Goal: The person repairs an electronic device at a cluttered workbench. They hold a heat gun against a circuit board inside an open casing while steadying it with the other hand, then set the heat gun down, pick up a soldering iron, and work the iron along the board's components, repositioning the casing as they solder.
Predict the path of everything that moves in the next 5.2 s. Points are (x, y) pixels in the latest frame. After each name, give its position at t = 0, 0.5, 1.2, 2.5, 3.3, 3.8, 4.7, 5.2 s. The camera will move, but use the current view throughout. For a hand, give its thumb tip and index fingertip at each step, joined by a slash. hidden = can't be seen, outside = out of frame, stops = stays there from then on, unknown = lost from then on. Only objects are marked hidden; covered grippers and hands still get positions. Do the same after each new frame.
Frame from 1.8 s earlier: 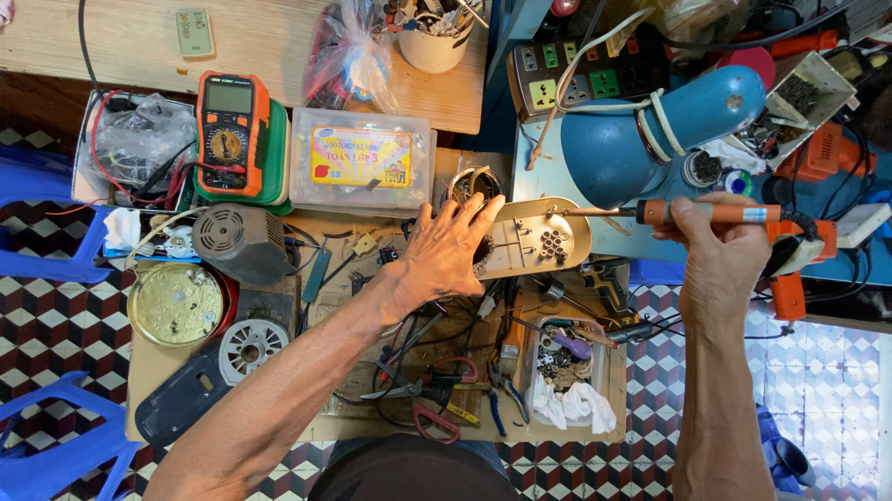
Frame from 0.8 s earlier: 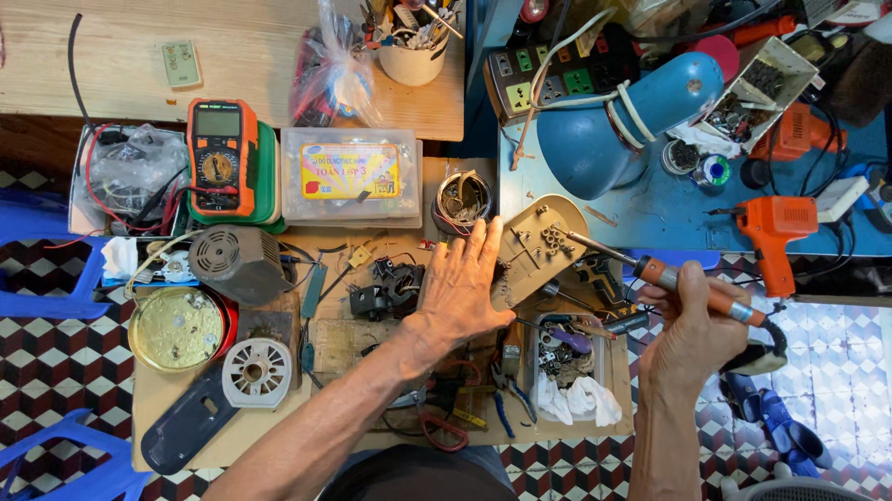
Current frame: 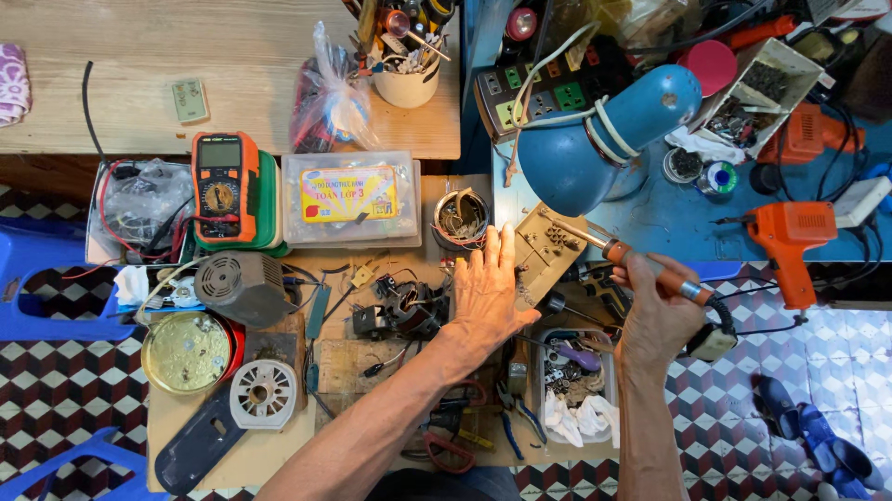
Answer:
orange-handled soldering iron: (627, 257) (623, 259) (628, 265) (791, 360) (768, 339) (734, 379) (552, 391) (548, 395)
left hand: (535, 318)/(502, 222) (538, 327)/(505, 231) (538, 329)/(502, 233) (603, 255)/(597, 253) (542, 358)/(548, 343) (530, 431)/(529, 438) (538, 321)/(535, 314) (527, 313)/(526, 318)
right hand: (636, 258)/(651, 254) (634, 260)/(646, 258) (638, 270)/(651, 267) (813, 383)/(820, 375) (791, 366)/(794, 353) (759, 387)/(749, 378) (570, 380)/(558, 377) (583, 392)/(571, 389)

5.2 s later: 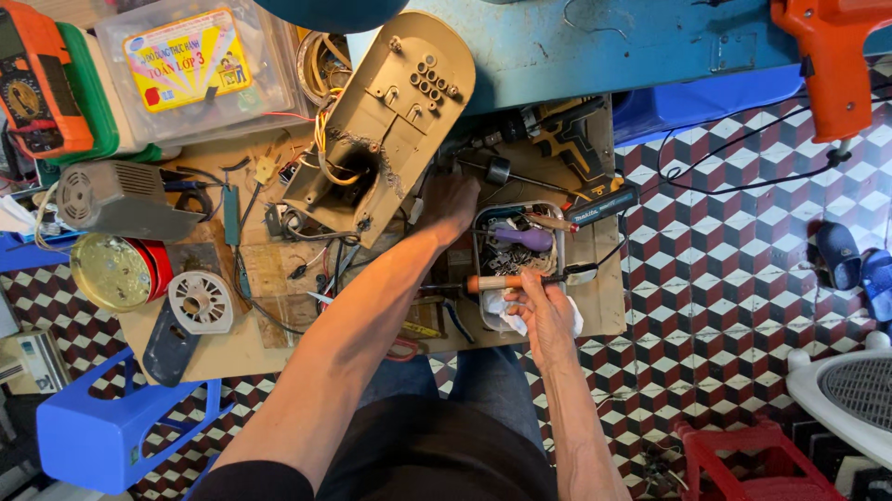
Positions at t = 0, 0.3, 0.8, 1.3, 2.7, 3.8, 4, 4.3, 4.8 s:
beige plastic device casing: (382, 128) (382, 128) (382, 128) (395, 145) (408, 150) stops
thin looped metal wire: hidden hidden (540, 239) (512, 17) (467, 40) (479, 40) (475, 51) (478, 46) (486, 47)
left hand: (467, 190)/(469, 196) (476, 189)/(488, 178) (459, 271)/(467, 245) (359, 100)/(354, 83) (366, 119)/(366, 97) (365, 123)/(369, 104) stops
right hand: (530, 276)/(522, 274) (551, 314)/(538, 316) (518, 252)/(515, 232) (466, 29)/(481, 19) (440, 50)/(447, 38) (438, 53)/(448, 41) (433, 58)/(445, 49) (429, 56)/(442, 34) (432, 58)/(450, 27)

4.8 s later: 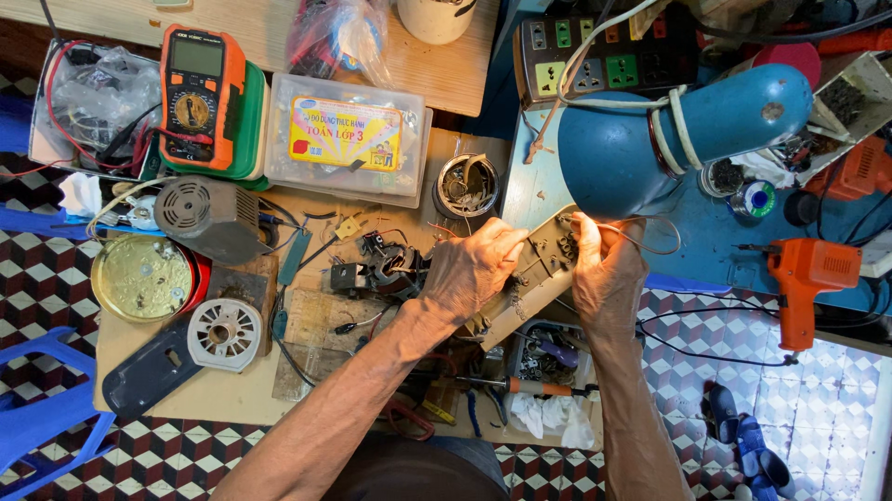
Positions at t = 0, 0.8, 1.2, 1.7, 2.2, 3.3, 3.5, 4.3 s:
left hand: (517, 247)/(522, 236) (516, 246)/(523, 233) (515, 246)/(522, 233) (532, 238)/(534, 219) (550, 211)/(555, 198) (558, 204)/(549, 194) (556, 219)/(555, 198) (549, 229)/(552, 216)

